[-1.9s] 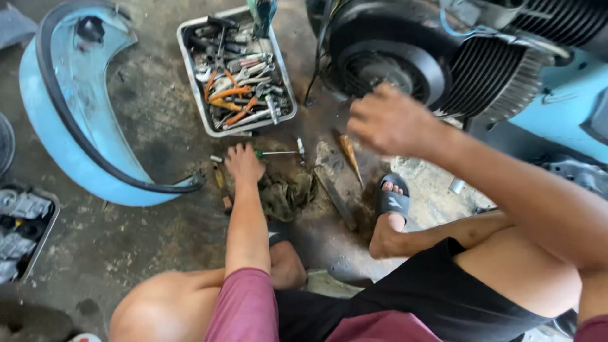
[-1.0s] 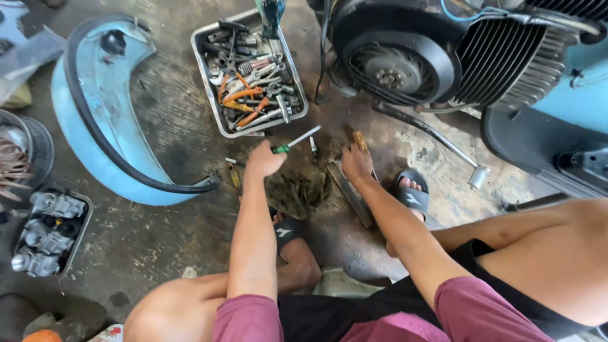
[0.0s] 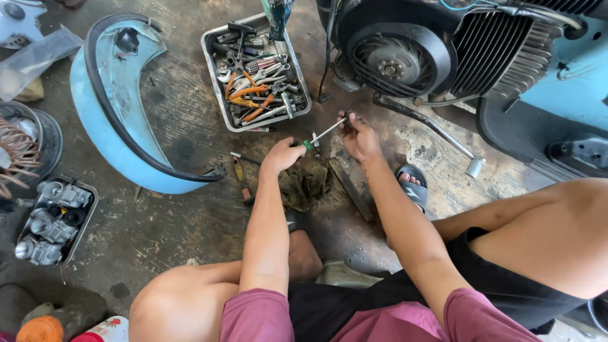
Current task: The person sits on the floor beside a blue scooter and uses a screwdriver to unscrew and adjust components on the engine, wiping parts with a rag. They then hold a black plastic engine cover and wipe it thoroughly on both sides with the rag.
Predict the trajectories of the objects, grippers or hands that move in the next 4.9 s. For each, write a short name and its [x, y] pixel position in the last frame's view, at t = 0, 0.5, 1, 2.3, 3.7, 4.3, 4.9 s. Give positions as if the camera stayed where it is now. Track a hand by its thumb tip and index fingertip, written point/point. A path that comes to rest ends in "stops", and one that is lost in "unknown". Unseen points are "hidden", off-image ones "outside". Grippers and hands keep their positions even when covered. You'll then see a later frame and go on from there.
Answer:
screwdriver with green and black handle: [312, 143] [317, 143] [319, 144] [330, 135] [358, 123] [357, 122] [358, 110]
left hand: [307, 151]/[291, 140] [313, 151]/[301, 142] [320, 154]/[311, 140] [345, 89]/[348, 88] [358, 44]/[353, 41] [363, 37]/[352, 60] [362, 37]/[350, 59]
right hand: [353, 115]/[354, 115] [354, 108]/[355, 110] [349, 105]/[348, 100] [329, 125]/[326, 129] [357, 128]/[362, 91] [356, 128]/[361, 94] [357, 115]/[363, 84]

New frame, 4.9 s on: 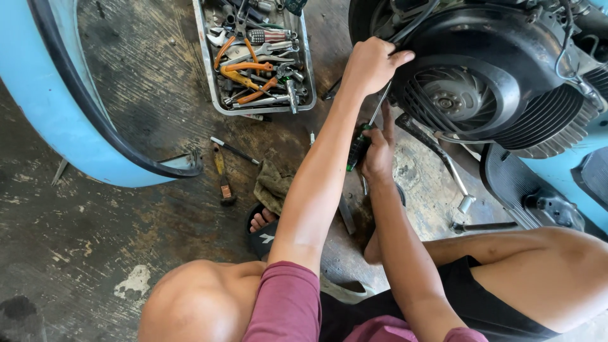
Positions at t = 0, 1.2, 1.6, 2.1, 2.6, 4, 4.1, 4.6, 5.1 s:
screwdriver with green and black handle: [367, 129] [370, 127] [367, 127] [361, 127] [354, 127] [348, 115] [349, 114] [341, 112] [349, 117]
left hand: [411, 55]/[385, 73] [410, 56]/[383, 73] [406, 57]/[382, 69] [389, 64]/[370, 76] [359, 109]/[335, 107] [354, 123]/[338, 111] [354, 127]/[334, 119] [343, 117]/[335, 139] [345, 136]/[330, 131]
right hand: [368, 136]/[382, 103] [381, 127]/[372, 122] [377, 124]/[364, 126] [373, 128]/[353, 125] [365, 128]/[345, 127] [367, 128]/[346, 133] [376, 126]/[355, 132] [352, 96]/[347, 101] [367, 97]/[358, 102]

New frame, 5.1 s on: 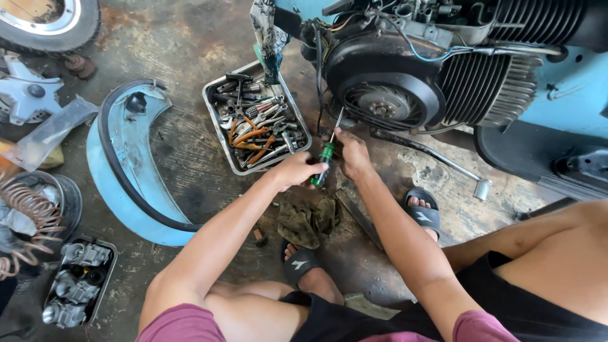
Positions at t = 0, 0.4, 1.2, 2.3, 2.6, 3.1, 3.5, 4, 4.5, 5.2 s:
left hand: [325, 167]/[319, 166] [331, 169]/[313, 161] [333, 165]/[318, 167] [327, 164]/[316, 161] [323, 163]/[315, 161] [320, 169]/[310, 166] [318, 121]/[314, 126] [334, 137]/[334, 136] stops
right hand: [337, 126]/[333, 132] [332, 127]/[329, 134] [327, 136]/[327, 140] [328, 137]/[326, 135] [325, 140]/[326, 140] [320, 142]/[320, 153] [338, 142]/[318, 153] [335, 146]/[317, 155] [334, 148]/[319, 157] [347, 146]/[319, 158]

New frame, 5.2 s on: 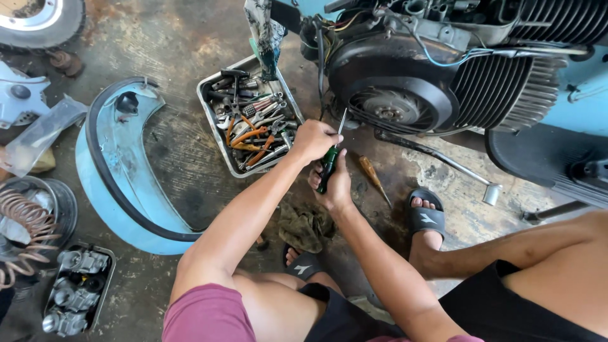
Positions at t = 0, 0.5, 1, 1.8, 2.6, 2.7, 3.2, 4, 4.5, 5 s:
screwdriver with green and black handle: [333, 149] [334, 149] [332, 148] [332, 150] [332, 150] [333, 149] [328, 154] [324, 117] [328, 113] [331, 108]
left hand: [341, 140]/[337, 136] [340, 140]/[337, 136] [341, 139]/[336, 135] [340, 141]/[337, 137] [340, 140]/[335, 137] [340, 139]/[336, 136] [332, 135]/[327, 143] [309, 143]/[317, 163] [312, 137]/[323, 160] [335, 138]/[301, 126]
right hand: [352, 147]/[323, 160] [345, 151]/[322, 160] [344, 147]/[318, 159] [342, 147]/[318, 160] [343, 145]/[320, 163] [343, 143]/[321, 162] [328, 150]/[317, 151] [340, 72]/[323, 82] [343, 66]/[323, 79] [344, 64]/[334, 86]

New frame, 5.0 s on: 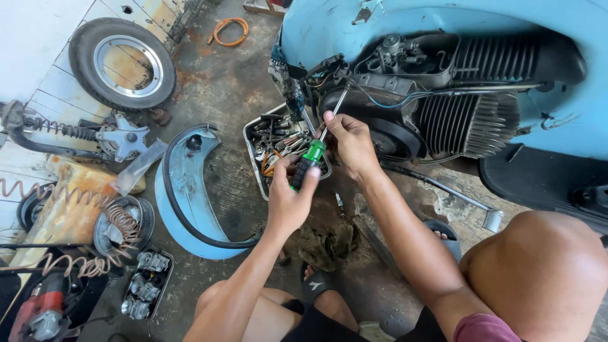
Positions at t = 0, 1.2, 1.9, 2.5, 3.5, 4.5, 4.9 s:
left hand: [316, 168]/[299, 159] [319, 175]/[308, 170] [296, 165]/[316, 174] [321, 180]/[309, 180] [313, 177]/[303, 172] [311, 169]/[315, 171] [324, 178]/[303, 160]
right hand: [328, 111]/[324, 127] [337, 117]/[321, 126] [339, 116]/[325, 128] [342, 114]/[326, 123] [334, 114]/[317, 129] [330, 115]/[313, 132] [337, 112]/[320, 130]

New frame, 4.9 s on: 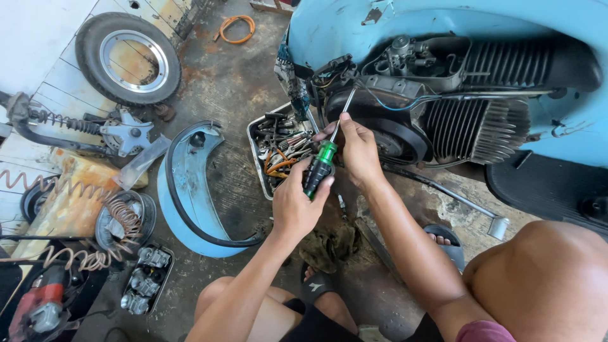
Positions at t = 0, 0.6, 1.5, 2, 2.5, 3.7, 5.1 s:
screwdriver with green and black handle: [329, 145] [328, 144] [326, 143] [328, 145] [330, 145] [338, 144] [282, 145]
left hand: [331, 178]/[310, 159] [302, 160]/[334, 173] [304, 154]/[326, 168] [305, 158]/[333, 171] [315, 160]/[329, 174] [331, 163]/[326, 171] [281, 153]/[293, 157]
right hand: [347, 112]/[328, 130] [346, 111]/[329, 125] [344, 114]/[331, 125] [346, 113]/[331, 124] [348, 112]/[332, 123] [351, 117]/[336, 134] [421, 124]/[415, 121]

